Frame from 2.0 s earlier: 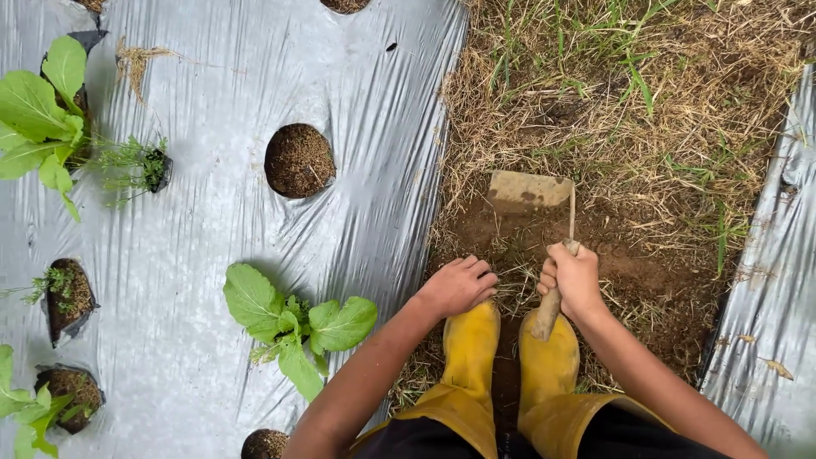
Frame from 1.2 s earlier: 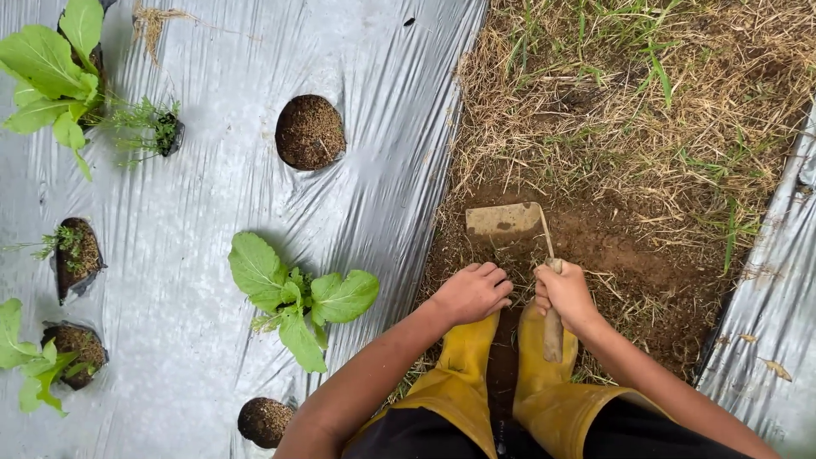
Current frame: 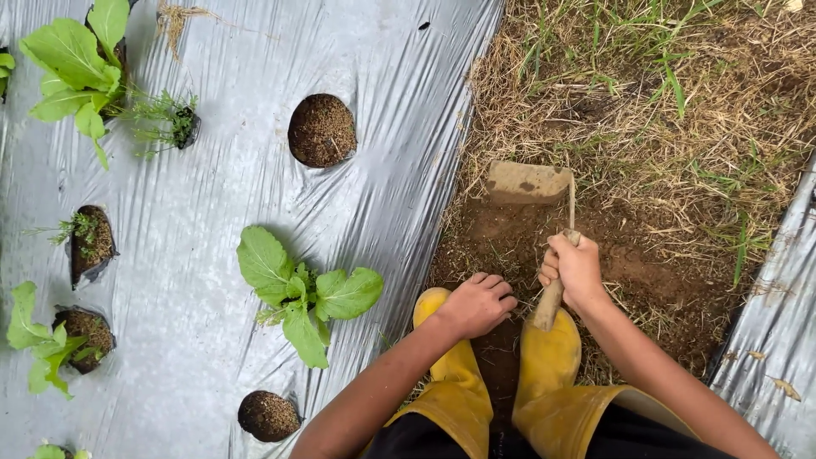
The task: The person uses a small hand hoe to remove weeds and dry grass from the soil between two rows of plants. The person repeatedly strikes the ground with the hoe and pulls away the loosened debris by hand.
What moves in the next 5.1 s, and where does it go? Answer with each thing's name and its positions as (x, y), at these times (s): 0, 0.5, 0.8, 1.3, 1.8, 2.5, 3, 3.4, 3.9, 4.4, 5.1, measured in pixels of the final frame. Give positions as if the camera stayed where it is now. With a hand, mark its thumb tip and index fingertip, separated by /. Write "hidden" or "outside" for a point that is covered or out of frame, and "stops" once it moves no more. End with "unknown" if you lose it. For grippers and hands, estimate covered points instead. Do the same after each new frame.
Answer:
small hand hoe with wooden handle: (541, 182) (529, 198) (481, 262) (543, 233) (505, 224) (633, 290) (532, 260) (613, 231) (559, 212) (523, 165) (514, 153)
clump of dry grass and weeds: (524, 298) (524, 298) (524, 298) (524, 298) (524, 298) (645, 343) (618, 366) (587, 323) (587, 323) (587, 323) hidden
left hand: (510, 316)/(508, 302) (508, 316)/(508, 303) (503, 318)/(505, 304) (494, 316)/(494, 292) (493, 299)/(502, 285) (589, 347)/(632, 340) (573, 357)/(595, 344) (566, 286)/(564, 279) (470, 205)/(463, 193) (466, 203)/(465, 207) (439, 231)/(443, 236)
right hand: (550, 239)/(557, 249) (545, 255)/(550, 265) (521, 309)/(528, 320) (567, 289)/(569, 301) (541, 271)/(547, 284) (655, 358)/(655, 370) (579, 305)/(579, 317) (624, 294)/(625, 304) (595, 243)/(591, 256) (545, 210)/(545, 228) (537, 208)/(536, 214)

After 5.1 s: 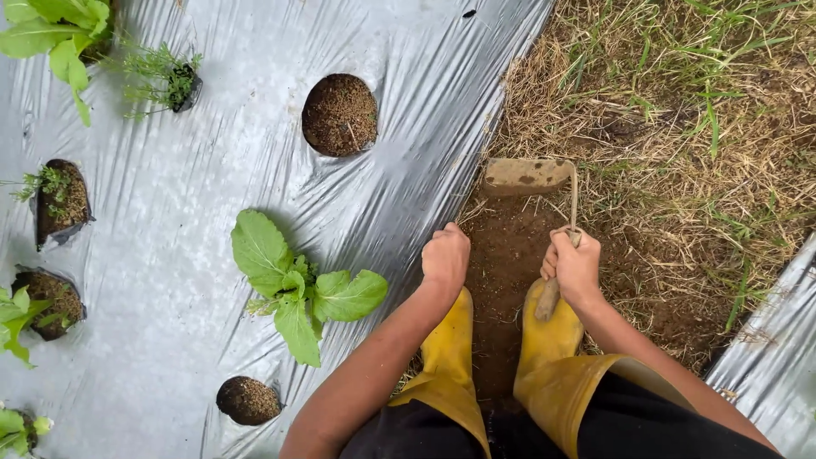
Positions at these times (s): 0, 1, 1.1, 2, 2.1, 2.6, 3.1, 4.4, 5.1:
small hand hoe with wooden handle: (539, 175) (563, 195) (554, 201) (599, 201) (585, 205) (620, 172) (589, 150) (561, 188) (572, 197)
left hand: (446, 239)/(449, 245) (489, 228)/(492, 226) (493, 213)/(491, 216) (494, 199)/(497, 200) (501, 203)/(500, 201) (517, 202)/(504, 204) (517, 227)/(509, 232) (467, 263)/(463, 262) (448, 265)/(444, 272)
right hand: (553, 236)/(552, 242) (571, 251)/(569, 264) (567, 255)/(567, 267) (600, 258)/(598, 271) (597, 261)/(598, 274) (612, 231)/(610, 242) (590, 212)/(589, 223) (573, 247)/(575, 259) (577, 249)/(580, 262)

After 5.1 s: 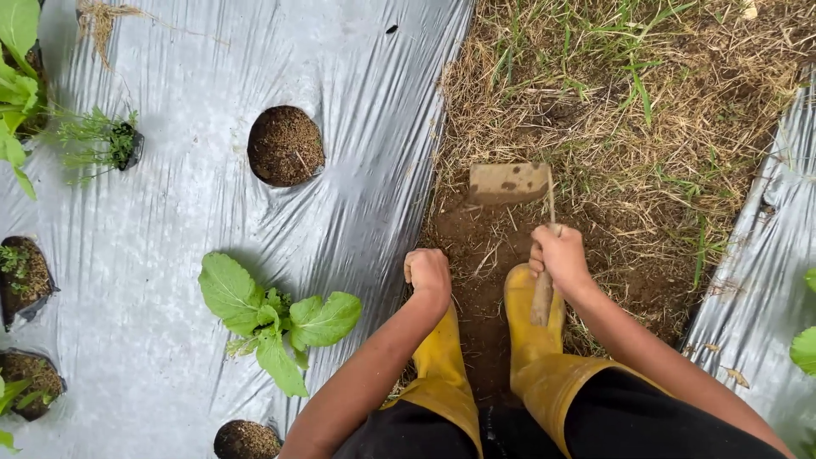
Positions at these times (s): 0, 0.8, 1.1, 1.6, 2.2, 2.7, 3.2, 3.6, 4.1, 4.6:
small hand hoe with wooden handle: (520, 182) (592, 166) (725, 141) (678, 172) (731, 138) (792, 132) (698, 136) (707, 108) (633, 139) (648, 154)
left hand: (421, 269)/(418, 276) (504, 250)/(493, 228) (529, 257)/(519, 231) (595, 212)/(616, 180) (580, 209)/(605, 197) (578, 216)/(591, 205) (579, 208)/(591, 201) (573, 208)/(580, 200) (592, 190)/(590, 192) (565, 210)/(568, 209)
right hand: (535, 232)/(539, 243) (607, 220)/(614, 231) (696, 196)/(703, 209) (669, 220)/(655, 228) (737, 189)/(714, 201) (767, 192)/(740, 197) (695, 188)/(673, 199) (691, 167)/(673, 177) (640, 194)/(627, 210) (657, 203)/(642, 219)

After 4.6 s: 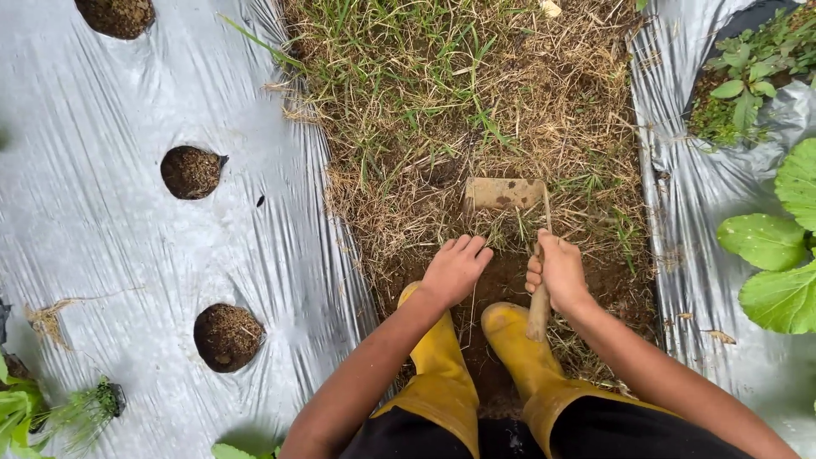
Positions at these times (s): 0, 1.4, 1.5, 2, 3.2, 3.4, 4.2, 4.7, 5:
small hand hoe with wooden handle: (515, 194) (567, 160) (591, 150) (606, 148) (524, 178) (526, 152) (523, 144) (484, 198) (494, 158)
left hand: (481, 260)/(483, 258) (492, 279)/(481, 269) (492, 280)/(482, 269) (492, 285)/(482, 274) (489, 285)/(477, 277) (488, 289)/(478, 277) stops
right hand: (545, 233)/(538, 254) (587, 210)/(571, 230) (601, 204)/(583, 223) (622, 202)/(603, 222) (550, 216)/(540, 237) (539, 206)/(527, 228) (546, 199)/(533, 223) (515, 233)/(510, 257) (526, 205)/(514, 231)

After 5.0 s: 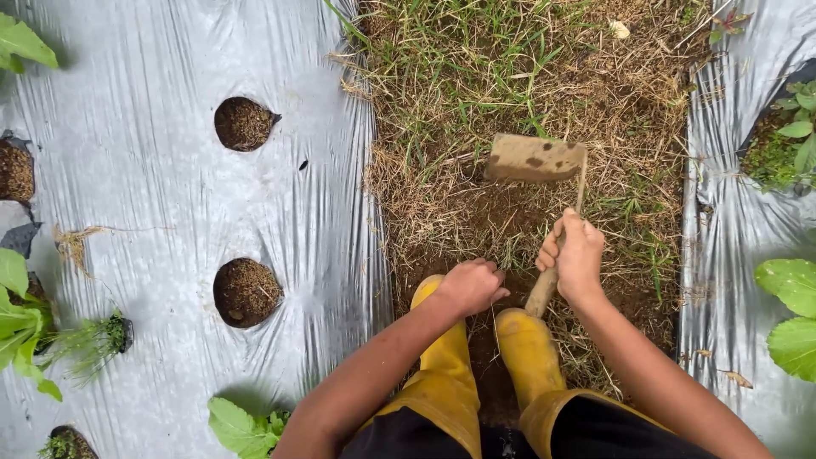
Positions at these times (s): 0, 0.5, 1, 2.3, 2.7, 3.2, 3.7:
small hand hoe with wooden handle: (547, 159) (554, 157) (614, 181) (602, 197) (623, 188) (576, 232) (564, 226)
left hand: (506, 294)/(495, 282) (504, 290)/(491, 282) (511, 293)/(495, 288) (522, 260)/(527, 228) (496, 270)/(508, 253) (498, 261)/(507, 260) (480, 262)/(501, 257)
right hand: (570, 211)/(554, 233) (574, 212)/(560, 235) (621, 236)/(603, 254) (617, 250)/(603, 268) (630, 248)/(613, 263) (593, 276)/(583, 292) (583, 263)/(576, 283)

